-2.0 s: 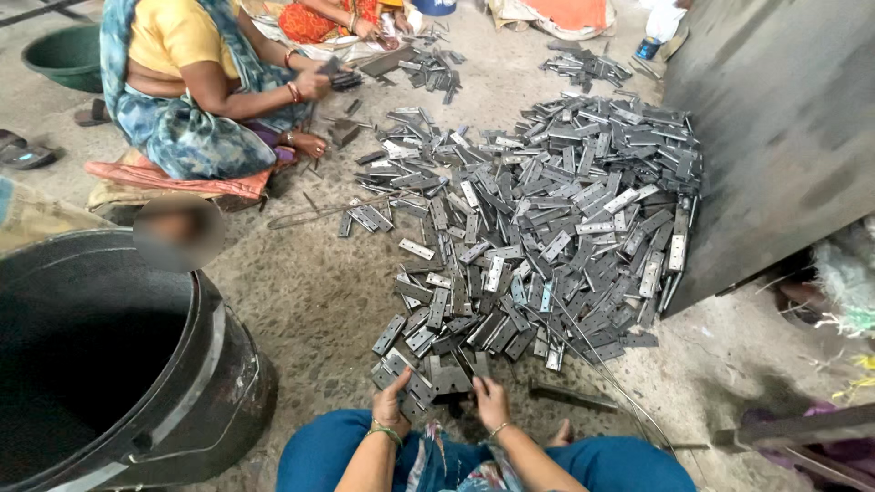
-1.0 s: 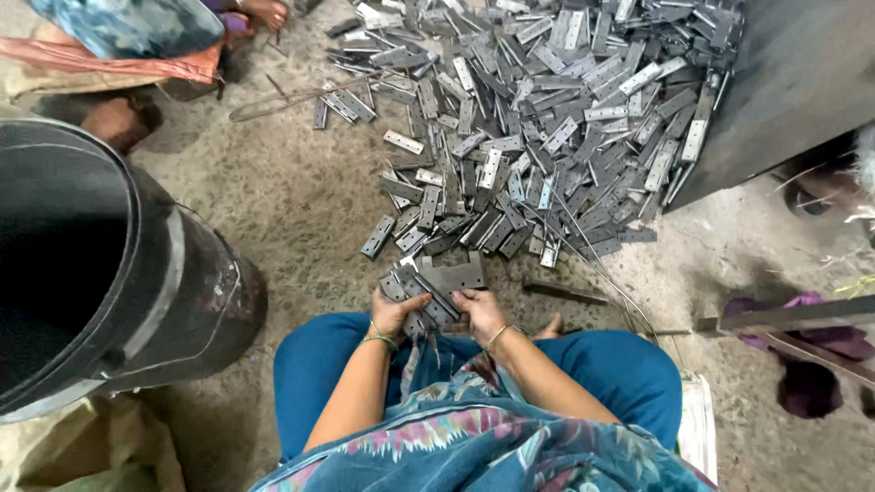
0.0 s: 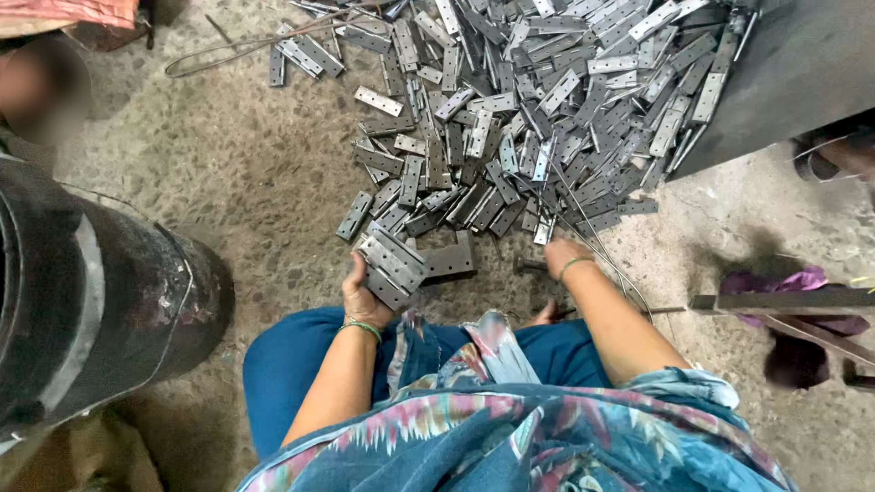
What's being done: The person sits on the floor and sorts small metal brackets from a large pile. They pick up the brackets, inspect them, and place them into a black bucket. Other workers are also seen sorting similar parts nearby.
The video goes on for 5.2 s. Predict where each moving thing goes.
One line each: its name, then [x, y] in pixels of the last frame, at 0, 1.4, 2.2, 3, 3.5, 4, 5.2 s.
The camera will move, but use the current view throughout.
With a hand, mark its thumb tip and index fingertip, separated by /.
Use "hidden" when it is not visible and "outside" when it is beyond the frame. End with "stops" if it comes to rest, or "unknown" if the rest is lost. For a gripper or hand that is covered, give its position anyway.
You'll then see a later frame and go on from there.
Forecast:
long steel bolt: [550, 269] [446, 251] [536, 243] [563, 279] stops
stack of metal hinges: [390, 267] [437, 260] [399, 242] outside hidden hidden hidden
stack of metal hinges: hidden hidden hidden hidden hidden [469, 223] [420, 271]
left hand: [355, 254]/[383, 245] [453, 271]/[436, 250] [420, 243]/[409, 238] [98, 298]/[30, 281] [359, 260]/[346, 243] [387, 261]/[379, 247] [415, 279]/[413, 272]
right hand: [560, 261]/[553, 255] [474, 286]/[477, 273] [549, 254]/[555, 237] [498, 237]/[480, 214] [504, 213]/[509, 214] [482, 224]/[467, 220] [435, 271]/[432, 270]

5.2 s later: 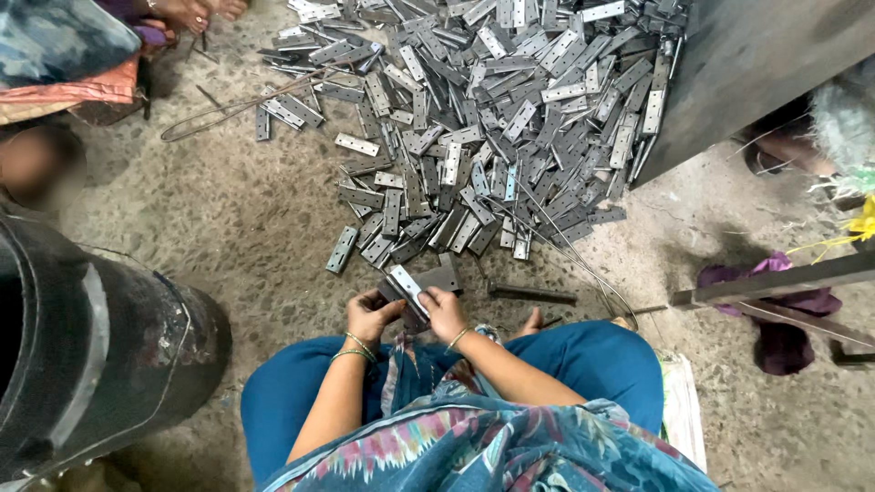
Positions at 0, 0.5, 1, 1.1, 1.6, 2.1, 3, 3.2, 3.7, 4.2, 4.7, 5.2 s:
stack of metal hinges: [406, 294] [378, 282] [357, 270] [354, 269] [375, 274] [364, 270] [360, 273] [361, 278] [372, 286] [360, 287] [404, 258] [412, 245]
metal hinge: hidden hidden [472, 227] [472, 227] [407, 247] hidden hidden hidden hidden hidden hidden hidden
metal hinge: hidden hidden hidden hidden hidden hidden [464, 212] [490, 223] [425, 278] [412, 277] [480, 258] [211, 316]
left hand: [401, 301]/[399, 295] [379, 282]/[374, 271] [362, 266]/[363, 259] [363, 267]/[364, 258] [352, 259]/[375, 257] [362, 261]/[369, 255] [365, 262]/[369, 257] [366, 267]/[370, 260] [396, 294]/[388, 282] [388, 287]/[375, 274] [436, 267]/[391, 268] [434, 233]/[405, 216]
right hand: [420, 294]/[418, 293] [443, 251]/[439, 261] [456, 238]/[479, 238] [455, 237]/[477, 236] [412, 262]/[415, 251] [440, 236]/[454, 203] [479, 218]/[460, 198] [528, 219]/[473, 204] [451, 267]/[428, 267] [442, 268]/[430, 264] [511, 249]/[512, 251] [209, 288]/[205, 269]

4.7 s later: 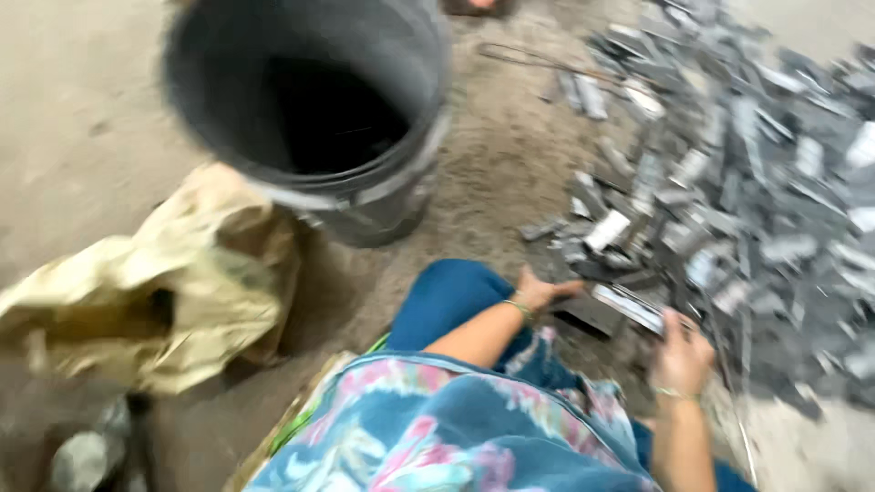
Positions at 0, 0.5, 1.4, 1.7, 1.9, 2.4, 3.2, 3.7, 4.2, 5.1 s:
stack of metal hinges: [550, 264] [571, 258] [507, 265] [507, 263] [507, 262] [510, 258] [505, 258] [505, 265] [504, 268] [512, 268]
metal hinge: [629, 307] [440, 218] hidden hidden hidden hidden hidden hidden hidden hidden
metal hinge: hidden hidden [628, 287] [628, 287] [640, 261] [644, 258] [557, 288] [564, 300] [579, 302] [563, 292]
left hand: [578, 290]/[528, 265] [604, 260]/[578, 231] [526, 268]/[503, 255] [527, 265]/[514, 253] [524, 265]/[513, 254] [526, 260]/[523, 255] [524, 262]/[518, 255] [525, 267]/[513, 257] [523, 264]/[519, 259] [533, 273]/[522, 258]
right hand: [669, 318]/[664, 320] [462, 198]/[460, 182] [647, 313]/[649, 307] [631, 301]/[648, 292] [628, 273]/[651, 268] [650, 266]/[651, 267] [573, 305]/[576, 301] [562, 310]/[579, 302] [575, 307]/[568, 307] [567, 299]/[554, 303]

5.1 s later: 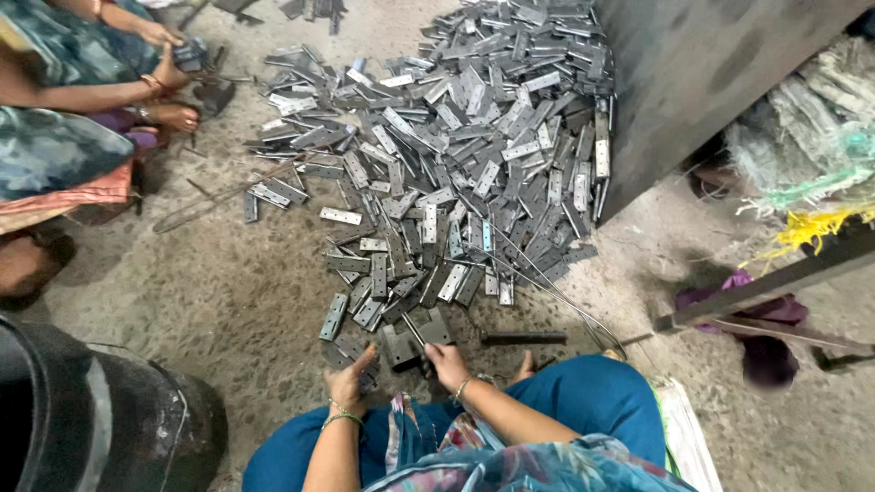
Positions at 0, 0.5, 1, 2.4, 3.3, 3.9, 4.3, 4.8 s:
metal hinge: [417, 335] [386, 347] [391, 358] hidden hidden hidden hidden hidden
metal hinge: hidden hidden hidden [475, 281] [456, 299] [428, 340] [428, 332] [416, 331]
left hand: [370, 349]/[355, 343] [379, 352]/[363, 343] [378, 349]/[362, 339] [355, 340]/[355, 332] [350, 343]/[355, 337] [354, 352]/[353, 349] [356, 352]/[354, 347] [362, 353]/[356, 348]
right hand: [421, 340]/[418, 349] [402, 363]/[397, 347] [403, 357]/[400, 352] [458, 295]/[492, 284] [468, 293]/[461, 302] [437, 342]/[439, 335] [430, 334]/[434, 332] [430, 343]/[432, 340]

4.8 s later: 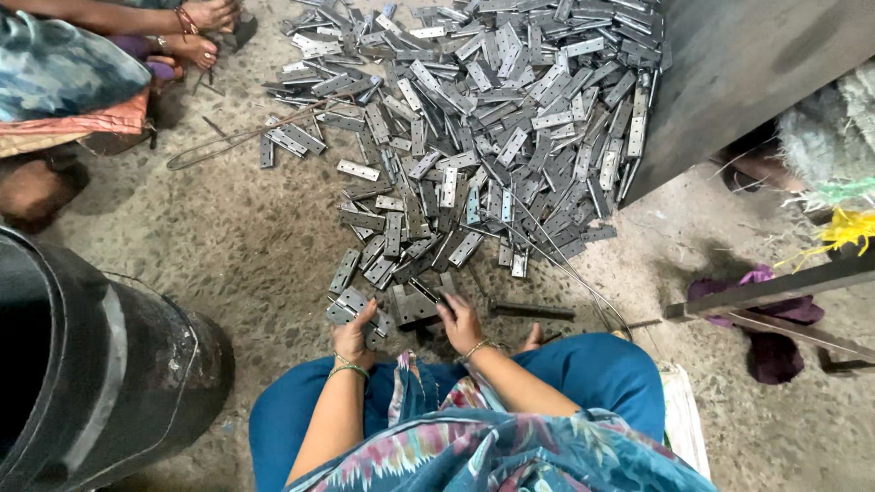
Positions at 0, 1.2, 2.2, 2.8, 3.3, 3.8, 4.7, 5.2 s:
stack of metal hinges: [360, 314] [371, 311] [360, 295] [360, 298] [355, 303] [359, 311] [366, 307] [371, 306]
metal hinge: [428, 292] [416, 309] hidden hidden hidden hidden hidden hidden
metal hinge: hidden hidden [421, 230] [456, 277] [445, 294] [439, 294] [401, 305] [403, 278]
left hand: [375, 308]/[369, 301] [397, 317]/[387, 302] [377, 297]/[378, 291] [367, 289]/[370, 283] [361, 294]/[363, 289] [366, 301]/[368, 295] [392, 315]/[383, 303] [359, 300]/[363, 293]
right hand: [441, 306]/[443, 303] [434, 304]/[425, 308] [414, 265]/[416, 243] [478, 282]/[477, 274] [452, 283]/[451, 290] [441, 292]/[439, 298] [416, 312]/[417, 304] [419, 295]/[420, 284]

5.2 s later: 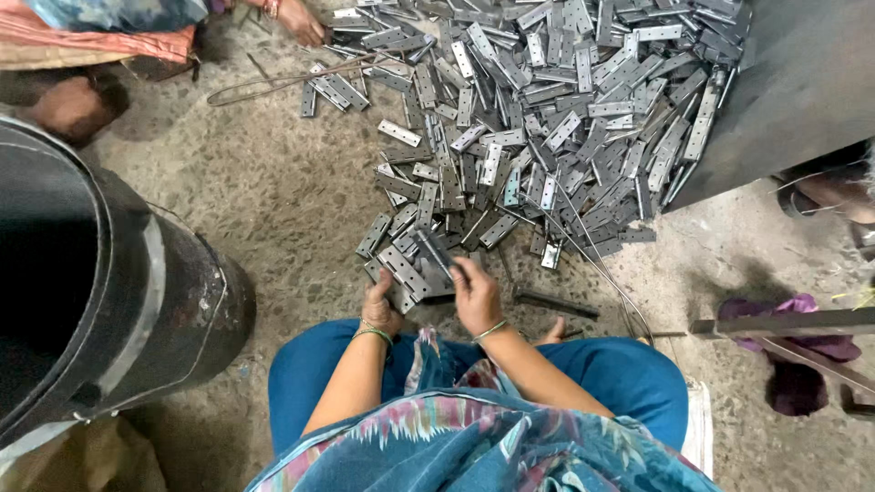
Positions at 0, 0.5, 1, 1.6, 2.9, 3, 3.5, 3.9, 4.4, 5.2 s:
stack of metal hinges: [399, 277] [386, 269] [390, 266] [389, 266] [391, 280] [393, 281] [405, 280] [402, 288] [398, 277] [417, 271]
metal hinge: [427, 202] [427, 202] [434, 201] [453, 235] [416, 272] [419, 271] [446, 278] [456, 267] hidden hidden
left hand: [388, 270]/[392, 263] [398, 263]/[395, 254] [400, 257]/[399, 253] [399, 258]/[400, 253] [418, 282]/[411, 267] [420, 282]/[416, 269] [423, 290]/[423, 275] [417, 287]/[415, 275] [411, 281]/[411, 272] [438, 271]/[435, 265]
right hand: [451, 274]/[452, 263] [432, 217]/[446, 204] [426, 228]/[449, 191] [468, 236]/[458, 241] [434, 287]/[436, 273] [439, 284]/[441, 271] [457, 274]/[447, 276] [479, 267]/[477, 262] [438, 300]/[434, 278] [573, 301]/[570, 292]

